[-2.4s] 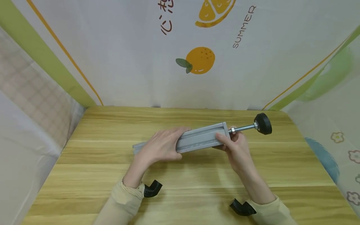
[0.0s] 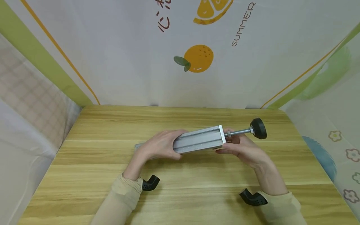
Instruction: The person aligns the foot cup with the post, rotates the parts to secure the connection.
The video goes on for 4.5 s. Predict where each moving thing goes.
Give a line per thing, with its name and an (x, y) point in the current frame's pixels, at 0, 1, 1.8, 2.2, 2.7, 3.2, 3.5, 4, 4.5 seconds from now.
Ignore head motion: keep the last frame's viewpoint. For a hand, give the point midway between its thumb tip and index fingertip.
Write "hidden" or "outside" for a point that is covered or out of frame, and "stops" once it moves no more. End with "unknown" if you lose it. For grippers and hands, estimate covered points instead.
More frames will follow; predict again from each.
left hand: (183, 145) (182, 145) (182, 146) (181, 146) (181, 146) (183, 145) (188, 144) (197, 143) (203, 143)
right hand: (216, 141) (260, 119) (253, 128) (252, 128) stops

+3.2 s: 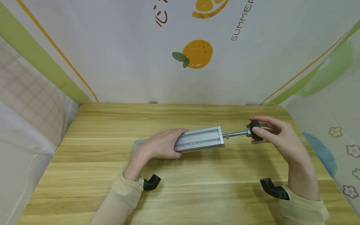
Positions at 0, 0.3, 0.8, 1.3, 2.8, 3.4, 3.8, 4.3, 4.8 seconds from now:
silver aluminum profile post: (178, 142) (178, 143) (178, 142) (178, 142) (177, 144) (174, 146) (173, 147) stops
black foot cup with threaded stem: (254, 131) (254, 131) (254, 131) (254, 131) (249, 135) (245, 139) (242, 143) (241, 146) (240, 148)
left hand: (182, 143) (187, 142) (196, 141) (202, 140) (201, 142) (199, 145) (199, 147) (198, 149) (196, 149)
right hand: (250, 125) (250, 125) (249, 125) (249, 125) (246, 134) (242, 139) (239, 143) (238, 147) (236, 149)

